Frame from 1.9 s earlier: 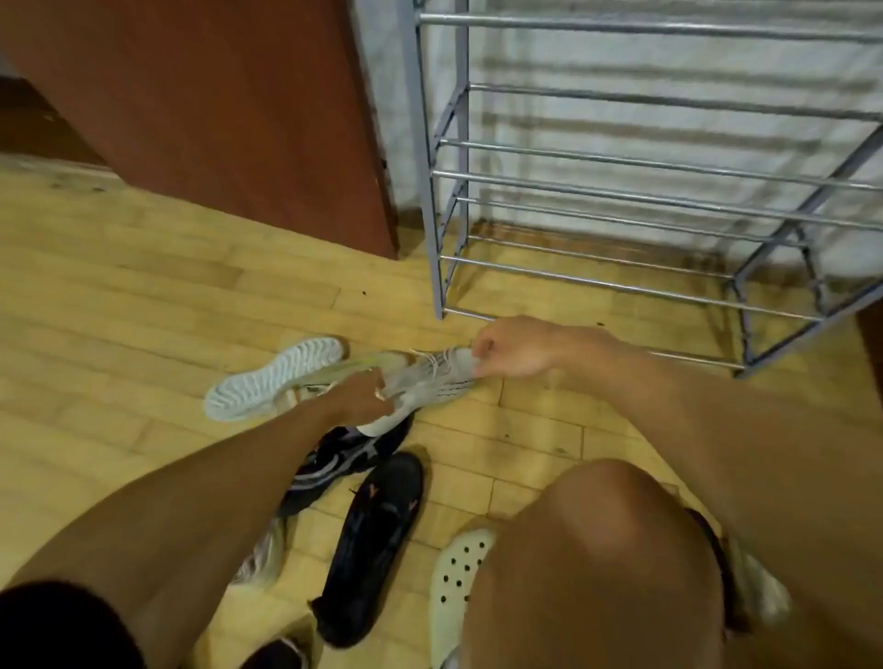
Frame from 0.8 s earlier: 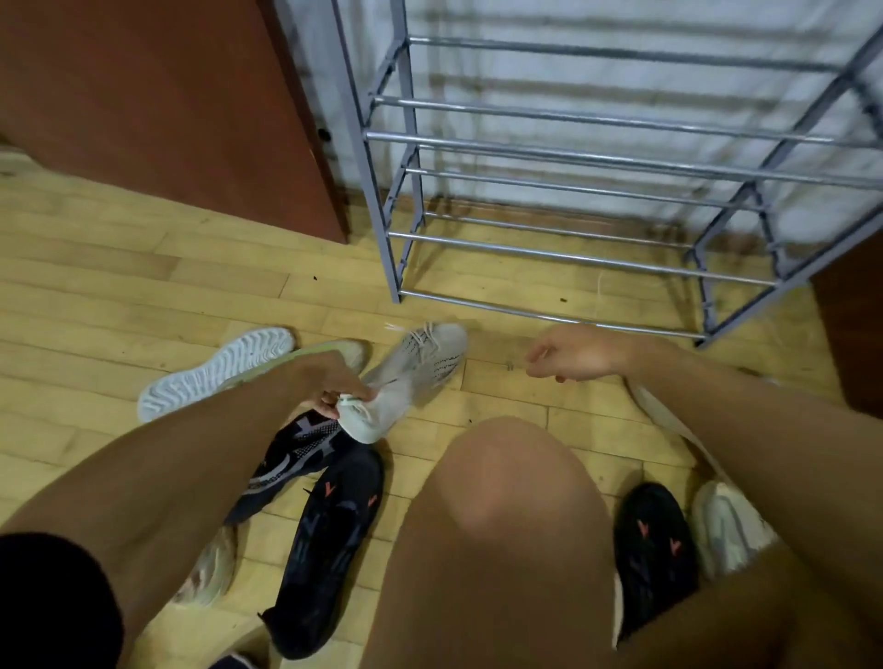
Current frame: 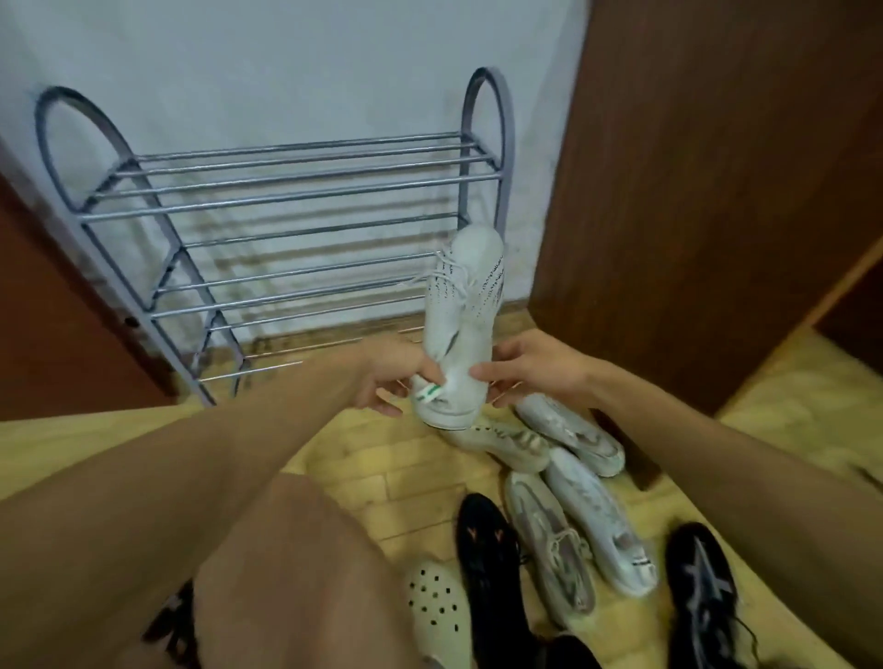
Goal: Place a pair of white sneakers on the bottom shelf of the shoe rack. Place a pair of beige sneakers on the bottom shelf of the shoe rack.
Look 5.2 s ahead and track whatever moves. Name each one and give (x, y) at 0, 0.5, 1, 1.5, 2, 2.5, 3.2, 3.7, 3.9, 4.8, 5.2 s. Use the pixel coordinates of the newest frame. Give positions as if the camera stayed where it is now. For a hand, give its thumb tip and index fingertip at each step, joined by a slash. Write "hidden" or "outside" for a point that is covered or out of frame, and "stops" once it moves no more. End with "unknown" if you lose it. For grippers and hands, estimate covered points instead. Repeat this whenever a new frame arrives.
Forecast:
white knit sneaker with green heel stripes: (459, 328) (518, 402) (508, 421) (492, 432) (453, 417) (403, 366) (410, 354) stops
white knit sneaker with green heel stripes: (570, 432) (570, 432) (572, 430) (562, 427) (521, 392) (446, 361) (445, 347) stops
beige sneaker with lime accents: (504, 441) (504, 441) (504, 441) (504, 441) (504, 441) (504, 441) (504, 441) (488, 437) (491, 437) (195, 277) outside
left hand: (446, 381)/(445, 372) (530, 451)/(517, 448) (502, 449)/(494, 447) (495, 456)/(484, 454) (465, 444)/(455, 447) (415, 382)/(402, 387) (414, 360)/(402, 378) (482, 434)/(475, 440) (493, 445)/(483, 448) (227, 329)/(231, 319) outside
right hand: (471, 375)/(470, 379) (596, 447)/(595, 448) (592, 431)/(628, 458) (585, 439)/(606, 451) (550, 419)/(560, 429) (455, 381)/(462, 388) (462, 370)/(469, 378) (511, 455)/(515, 436) (510, 455)/(522, 445) (243, 311)/(285, 304) (25, 487)/(75, 456)

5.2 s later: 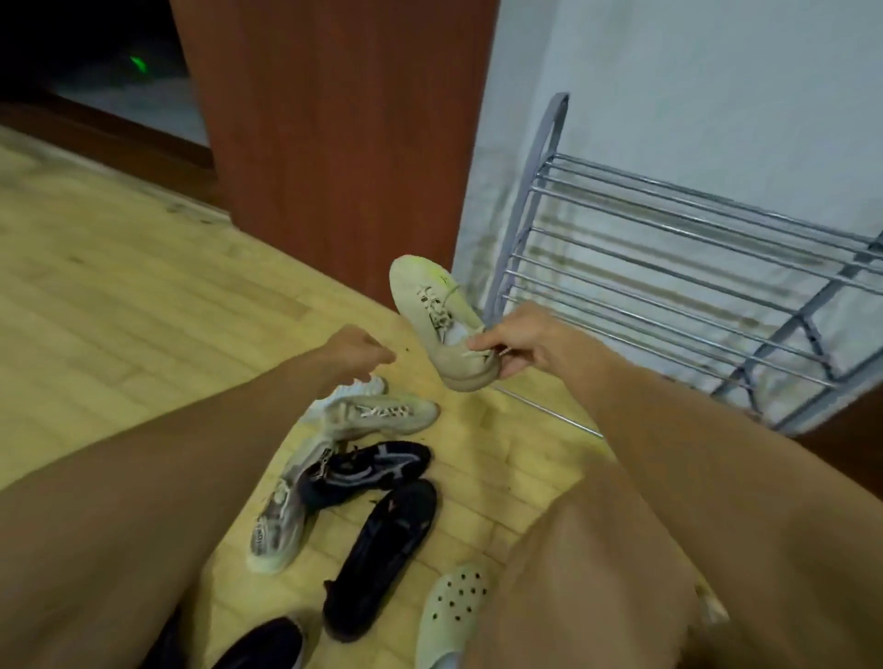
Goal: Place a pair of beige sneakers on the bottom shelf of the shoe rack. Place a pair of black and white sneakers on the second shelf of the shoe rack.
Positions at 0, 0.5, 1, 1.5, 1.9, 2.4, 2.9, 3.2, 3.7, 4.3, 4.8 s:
beige sneaker with lime accents: (443, 323) (397, 375) (431, 394) (459, 411) (527, 416) (564, 378) stops
beige sneaker with lime accents: (379, 415) (379, 415) (361, 428) (385, 424) (467, 409) (523, 369) (522, 365) stops
left hand: (397, 354)/(389, 362) (354, 414)/(339, 404) (355, 420)/(336, 408) (373, 415)/(360, 422) (453, 425)/(442, 427) (521, 385)/(514, 386) (520, 376)/(510, 383) (524, 382)/(507, 385) (423, 426)/(410, 419) (345, 474)/(335, 448) (337, 495)/(332, 476)
right hand: (463, 349)/(479, 346) (407, 402)/(420, 401) (436, 417)/(449, 420) (468, 430)/(477, 429) (532, 430)/(536, 430) (561, 400)/(565, 406) (559, 390)/(561, 402) (560, 398)/(565, 401) (472, 408)/(474, 410) (423, 445)/(422, 446) (434, 441)/(430, 446)

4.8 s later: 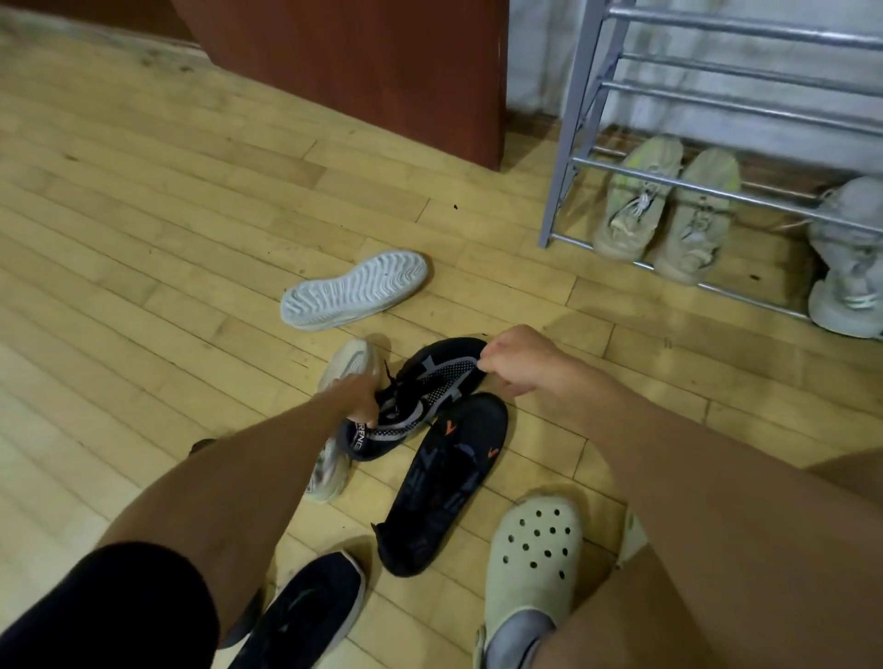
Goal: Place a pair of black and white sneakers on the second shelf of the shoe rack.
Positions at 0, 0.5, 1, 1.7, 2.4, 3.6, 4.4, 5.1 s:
black and white patterned sneaker: (417, 395) (465, 294) outside outside outside outside outside outside
left hand: (373, 425)/(368, 397) (444, 395)/(441, 371) unknown
right hand: (484, 361)/(481, 364) (506, 369)/(532, 355) unknown

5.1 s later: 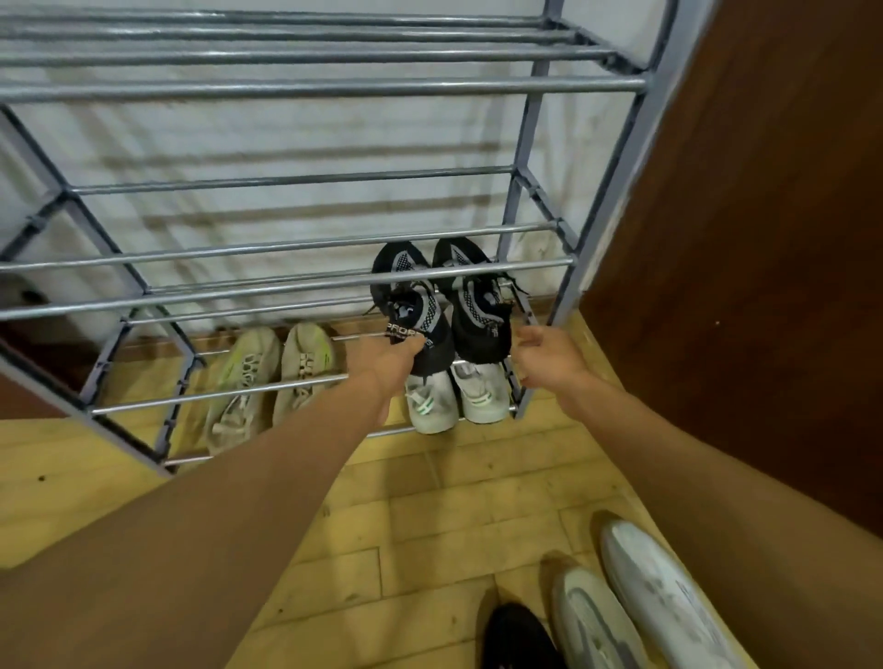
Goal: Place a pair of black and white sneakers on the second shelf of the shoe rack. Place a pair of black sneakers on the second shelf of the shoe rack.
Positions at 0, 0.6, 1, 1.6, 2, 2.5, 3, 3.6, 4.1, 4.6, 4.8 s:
black sneaker with orange toe marks: (520, 639) (520, 639) (510, 664) (496, 589) (443, 355) outside outside (38, 661) outside (137, 537) (252, 436)
left hand: (423, 332)/(415, 342) outside outside outside outside/(425, 644) unknown
right hand: (515, 352)/(506, 332) (662, 644)/(643, 608) outside outside outside/(516, 617) unknown

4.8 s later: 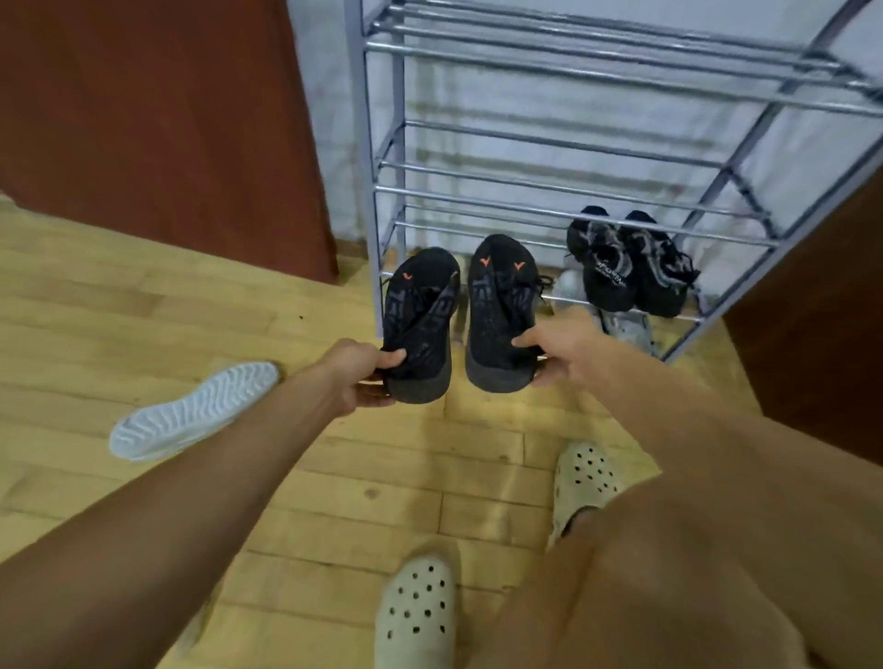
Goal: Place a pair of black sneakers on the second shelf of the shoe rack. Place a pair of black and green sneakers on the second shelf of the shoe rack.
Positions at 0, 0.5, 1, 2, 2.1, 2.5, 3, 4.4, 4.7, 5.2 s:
black sneaker with orange toe marks: (502, 313) (514, 262) (506, 257) (505, 243) stops
black sneaker with orange toe marks: (419, 324) (457, 245) (454, 245) (455, 236) stops
black and green sneaker with white sole: outside outside outside outside outside outside outside (705, 202) (851, 407) outside
left hand: (407, 359)/(403, 365) (454, 259)/(446, 262) (460, 250)/(442, 257) outside outside outside outside/(201, 668) (687, 282)/(681, 275) (879, 490)/(829, 455) outside
right hand: (512, 345)/(524, 342) (527, 275)/(529, 270) (518, 263)/(522, 269) (184, 662)/(204, 622) outside/(205, 630) (248, 612)/(248, 600) (262, 596)/(259, 590) (742, 286)/(734, 258) outside outside

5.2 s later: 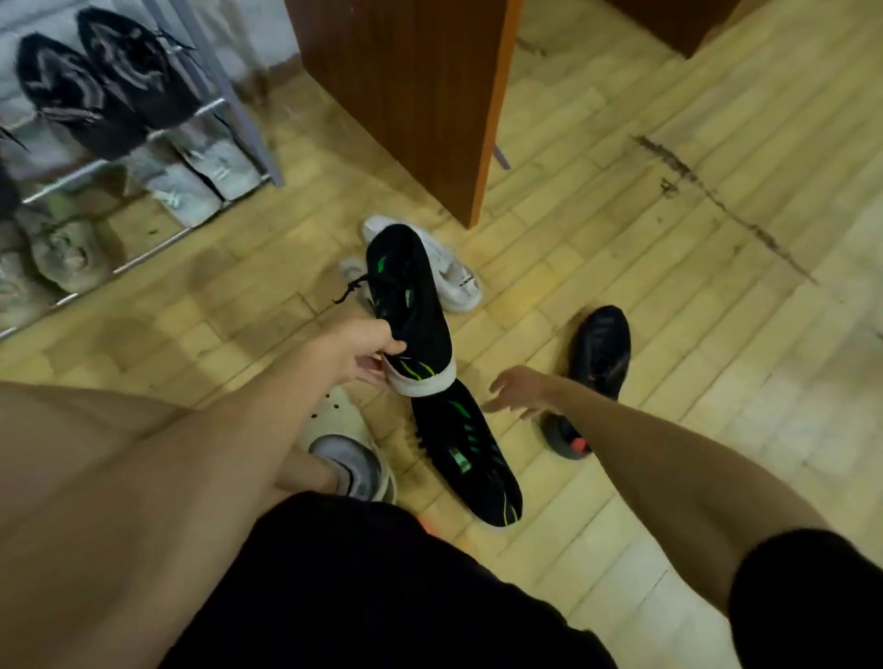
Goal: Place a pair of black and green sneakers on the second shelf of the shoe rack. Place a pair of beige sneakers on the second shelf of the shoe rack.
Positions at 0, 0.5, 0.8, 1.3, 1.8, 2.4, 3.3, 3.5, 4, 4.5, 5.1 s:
black and green sneaker with white sole: (410, 309) (401, 341) (367, 320) (81, 184) outside outside outside stops
black and green sneaker with white sole: (466, 452) (467, 452) (479, 404) (277, 201) outside outside outside stops
beige sneaker with grey and pink panels: (355, 277) (355, 277) (355, 277) (355, 277) (355, 277) (355, 277) (355, 277) (355, 277) (354, 278) (145, 173) hidden
left hand: (404, 351)/(399, 343) (387, 385)/(386, 371) (359, 371)/(358, 354) (85, 256)/(85, 241) outside outside (325, 232)/(318, 245) (347, 309)/(338, 315) (336, 297)/(337, 293) (256, 252)/(214, 267) outside
right hand: (481, 408)/(493, 393) (498, 498)/(502, 455) (518, 435)/(508, 396) (334, 241)/(326, 204) (104, 24)/outside outside (363, 210)/(390, 235) (402, 294)/(425, 309) (408, 332)/(428, 311) (279, 267)/(284, 235) outside

